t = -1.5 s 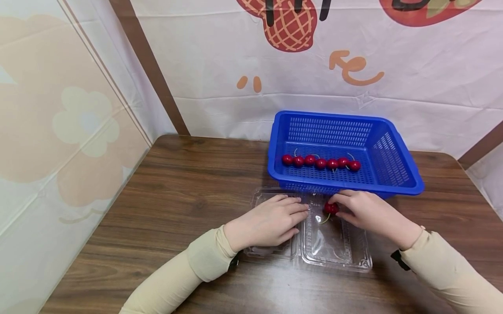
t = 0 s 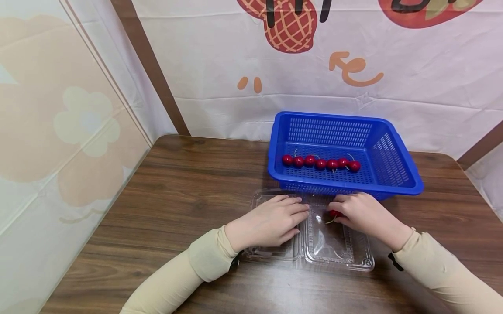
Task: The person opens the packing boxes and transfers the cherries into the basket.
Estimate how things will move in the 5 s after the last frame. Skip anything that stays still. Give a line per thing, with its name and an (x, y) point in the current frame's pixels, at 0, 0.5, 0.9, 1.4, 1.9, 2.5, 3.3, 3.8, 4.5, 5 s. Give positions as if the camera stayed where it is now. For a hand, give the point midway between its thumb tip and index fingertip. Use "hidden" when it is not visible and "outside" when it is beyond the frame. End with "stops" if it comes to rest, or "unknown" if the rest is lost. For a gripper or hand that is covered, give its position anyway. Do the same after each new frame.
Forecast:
red cherry with stem: (335, 213) (335, 214) (338, 213) (338, 213) (343, 209) (352, 193) (360, 171) (359, 161) (355, 150) (352, 145)
right hand: (321, 215) (323, 215) (325, 214) (325, 214) (328, 210) (335, 194) (347, 174) (345, 165) (341, 156) (339, 152)

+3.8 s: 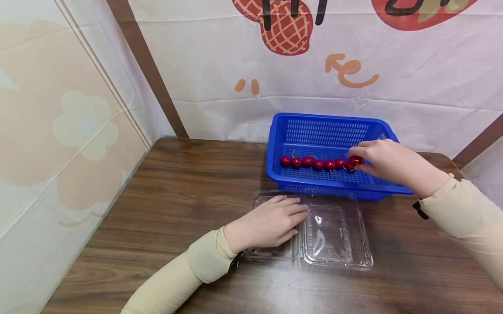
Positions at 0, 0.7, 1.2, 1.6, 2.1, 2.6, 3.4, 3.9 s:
red cherry with stem: (356, 160) (351, 150) (349, 146) (350, 141) (355, 140) (360, 147) (362, 157) (363, 163)
right hand: (342, 165) (338, 156) (336, 152) (337, 149) (342, 147) (347, 150) (349, 159) (351, 164)

